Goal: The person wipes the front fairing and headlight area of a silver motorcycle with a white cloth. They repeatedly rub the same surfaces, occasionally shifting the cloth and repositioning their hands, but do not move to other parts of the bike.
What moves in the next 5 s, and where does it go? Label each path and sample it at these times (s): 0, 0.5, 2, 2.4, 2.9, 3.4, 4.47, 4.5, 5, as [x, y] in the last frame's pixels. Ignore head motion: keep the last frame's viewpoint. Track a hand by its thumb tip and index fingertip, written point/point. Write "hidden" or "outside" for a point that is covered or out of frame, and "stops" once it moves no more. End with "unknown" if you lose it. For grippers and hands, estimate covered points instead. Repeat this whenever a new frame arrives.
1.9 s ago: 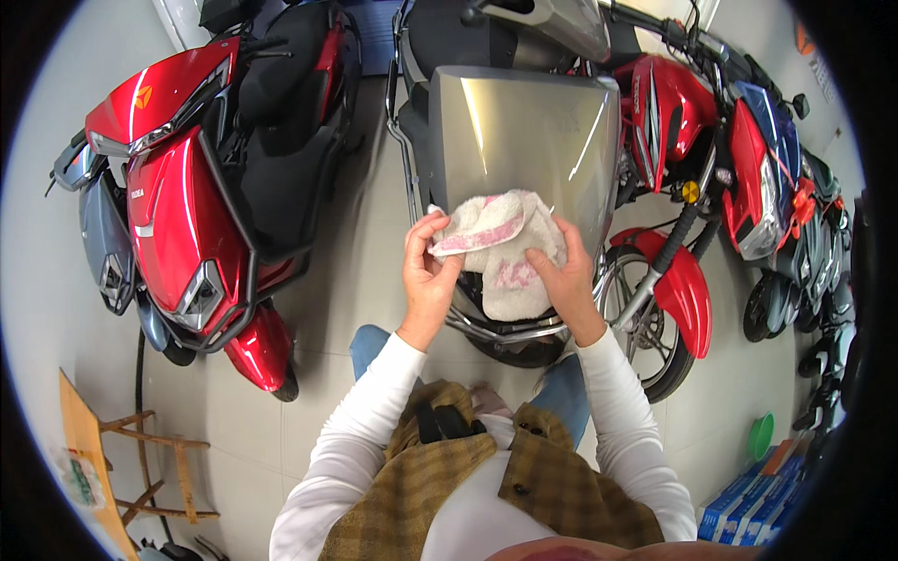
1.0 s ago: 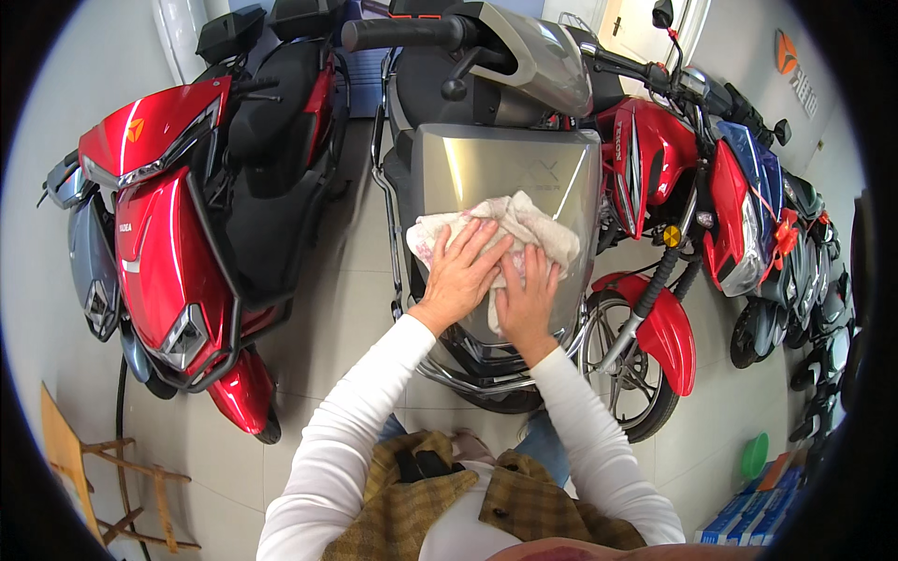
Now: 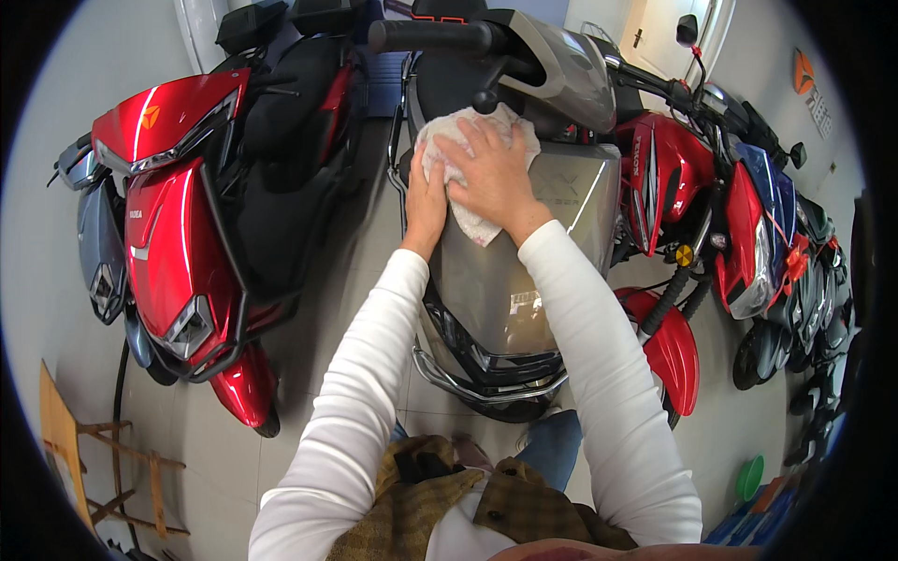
white cloth with pink marks: [476, 165] [452, 259] [581, 256] [530, 335] [532, 281] [516, 308] [588, 183] [588, 186] [539, 340]
left hand: [437, 162]/[426, 143] [431, 284]/[419, 270] [582, 266]/[605, 253] [509, 352]/[533, 340] [481, 320]/[483, 284] [469, 363]/[475, 341] [507, 252]/[513, 223] stops
right hand: [452, 178]/[443, 143] [439, 295]/[429, 270] [571, 279]/[604, 264] [522, 362]/[550, 343] [480, 305]/[516, 268] [483, 344]/[489, 316] [601, 168]/[610, 152] [606, 179]/[615, 165] [552, 346]/[575, 328]

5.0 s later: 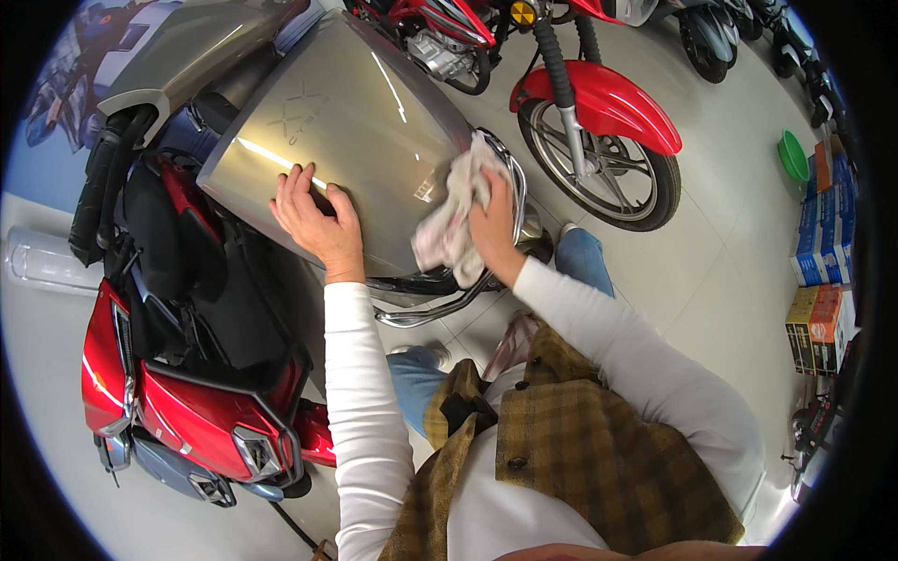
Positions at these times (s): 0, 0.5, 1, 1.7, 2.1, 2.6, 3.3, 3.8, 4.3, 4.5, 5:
white cloth with pink marks: [460, 213] [496, 183] [496, 199] [506, 225] [360, 84] [471, 115] [266, 144] [381, 221] [282, 173] [268, 168] [381, 253]
left hand: [331, 187]/[311, 167] [331, 186]/[314, 167] [331, 185]/[318, 166] [332, 186]/[320, 167] [334, 192]/[322, 172] [339, 187]/[327, 168] [325, 196]/[276, 199] [407, 281]/[367, 273] [288, 225]/[247, 208] [268, 221]/[250, 211] [385, 294]/[378, 284]
right hand: [477, 206]/[482, 173] [503, 180]/[499, 147] [499, 176]/[497, 166] [519, 198]/[512, 179] [348, 88]/[339, 46] [464, 95]/[460, 84] [262, 195]/[225, 181] [387, 282]/[358, 273] [288, 219]/[240, 211] [255, 224]/[237, 217] [375, 293]/[369, 291]

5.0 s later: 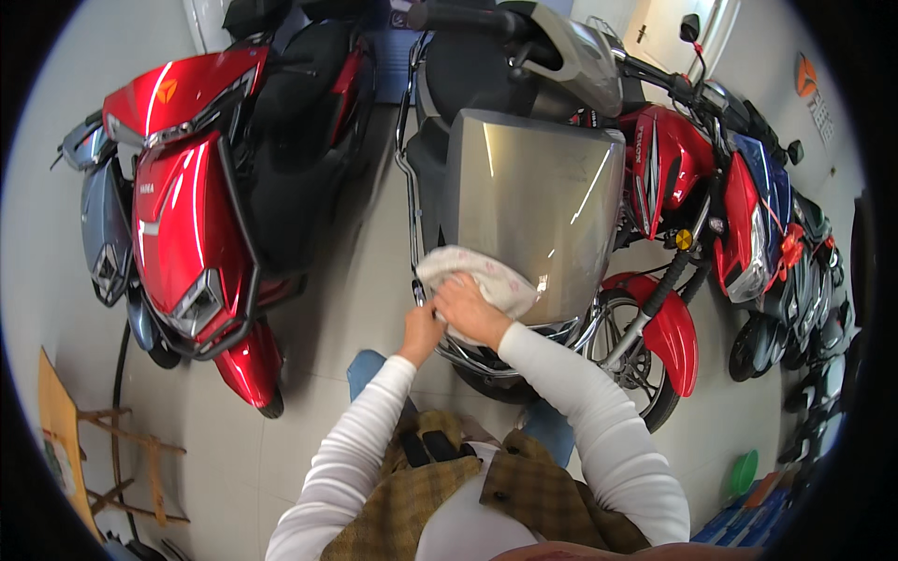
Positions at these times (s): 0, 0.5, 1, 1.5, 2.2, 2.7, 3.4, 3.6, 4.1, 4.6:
white cloth with pink marks: [474, 288] [558, 114] [548, 45] [499, 42] [527, 12] [513, 45] [505, 93] [496, 108] [469, 87] [544, 37]
scooter handlebar with silver cowl: [572, 59] [581, 52] [607, 51] [579, 52] [563, 53] [582, 58] [562, 61] [564, 62] [559, 63] [569, 68]
left hand: [442, 315]/[443, 303] [447, 29]/[451, 9] [438, 31]/[438, 9] [432, 36]/[427, 17] [427, 39]/[426, 18] [419, 41]/[416, 19] [433, 37]/[419, 12] [484, 77]/[463, 27] [442, 73]/[422, 72] [446, 54]/[437, 44]
right hand: [447, 307]/[443, 301] [574, 135]/[580, 79] [569, 27]/outside [476, 23]/[466, 9] outside [517, 32]/[496, 18] [480, 58]/[467, 30] [495, 62]/[477, 31] [469, 73]/[459, 30] [554, 21]/outside

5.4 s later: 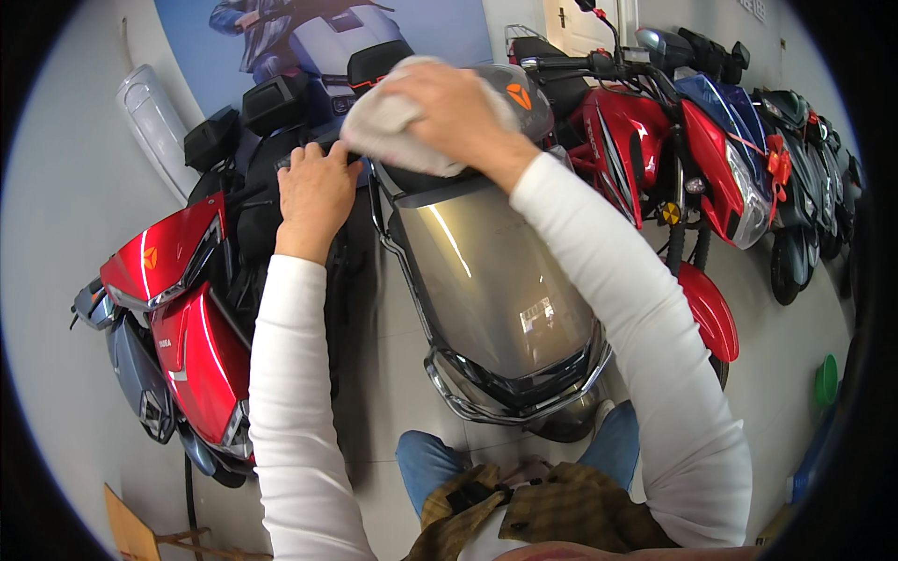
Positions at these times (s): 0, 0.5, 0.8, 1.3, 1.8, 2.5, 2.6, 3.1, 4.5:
white cloth with pink marks: [414, 119] [483, 100] [521, 141] [477, 86] [536, 128] [549, 134] [553, 133] [547, 122] [486, 125]
scooter handlebar with silver cowl: [470, 109] [449, 123] [452, 114] [450, 118] [456, 113] [466, 114] [469, 115] [469, 116] [467, 125]
left hand: [356, 164]/[340, 154] [350, 165]/[342, 147] [351, 166]/[343, 146] [385, 144]/[353, 103] [388, 144]/[352, 103] [409, 135]/[365, 94] [411, 135]/[366, 94] [414, 132]/[369, 94] [434, 143]/[439, 97]
right hand: [420, 110]/[397, 89] [481, 76]/[471, 60] [516, 125]/[524, 97] [458, 65]/[458, 64] [534, 97]/[533, 88] [544, 99]/[538, 98] [543, 94]/[533, 92] [535, 95]/[536, 95] [451, 110]/[446, 77]

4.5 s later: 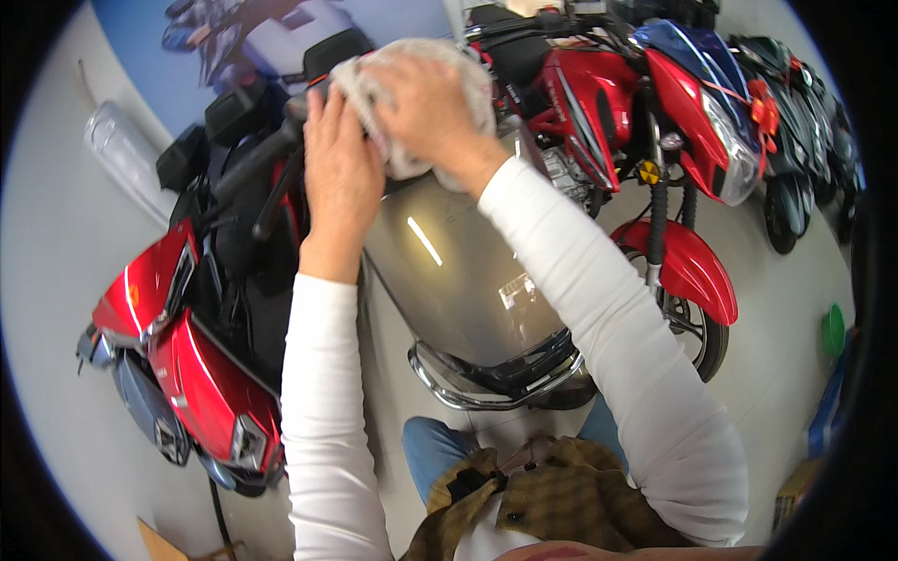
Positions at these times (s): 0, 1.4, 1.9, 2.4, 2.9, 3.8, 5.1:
white cloth with pink marks: [418, 109] [523, 283] [546, 195] [533, 342] [541, 295] [558, 303] [552, 335]
scooter handlebar with silver cowl: [400, 112] [355, 84] stops
left hand: [363, 139]/[359, 91] [453, 282]/[418, 252] [450, 282]/[413, 253] [454, 299]/[434, 269] [473, 292]/[462, 265] stops
right hand: [378, 101]/[368, 67] [508, 297]/[495, 264] [529, 160]/[540, 138] [523, 358]/[519, 329] [545, 293]/[537, 270] [563, 280]/[575, 267] [560, 328]/[577, 305]

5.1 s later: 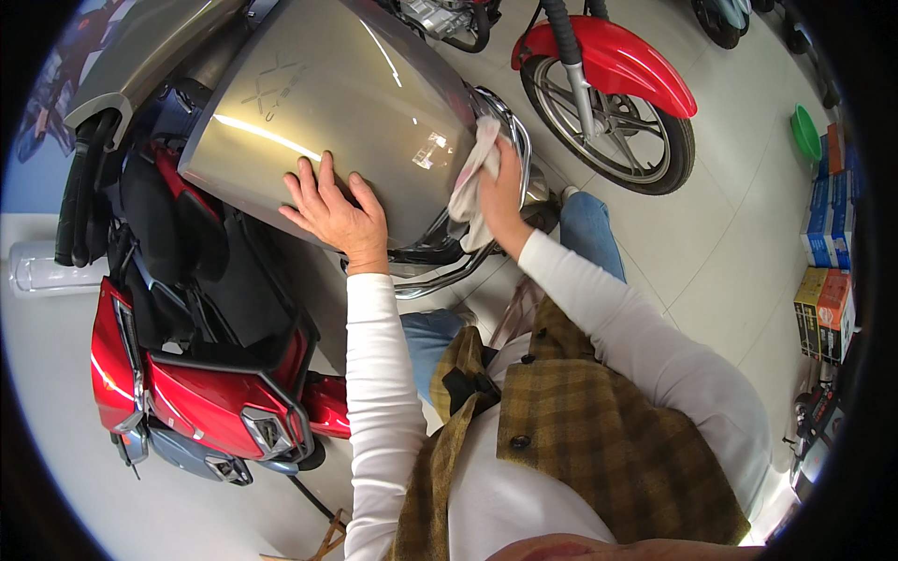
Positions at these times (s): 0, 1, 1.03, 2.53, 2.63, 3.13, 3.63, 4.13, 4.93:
white cloth with pink marks: [477, 180] [428, 153] [428, 177] [449, 276] [460, 272] [506, 147] [473, 256] [494, 233] [512, 197]
left hand: [354, 175]/[325, 155] [349, 179]/[325, 157] [346, 181]/[325, 157] [341, 189]/[323, 165] [353, 208]/[335, 186] [466, 266]/[461, 253] [451, 269]/[451, 262] [430, 280]/[431, 272] [461, 268]/[458, 263]
right hand: [483, 168]/[492, 135] [397, 164]/[390, 136] [397, 199]/[389, 178] [451, 260]/[450, 231] [459, 256]/[454, 225] [499, 151]/[496, 129] [471, 267]/[462, 251] [514, 233]/[491, 222] [517, 189]/[523, 165]

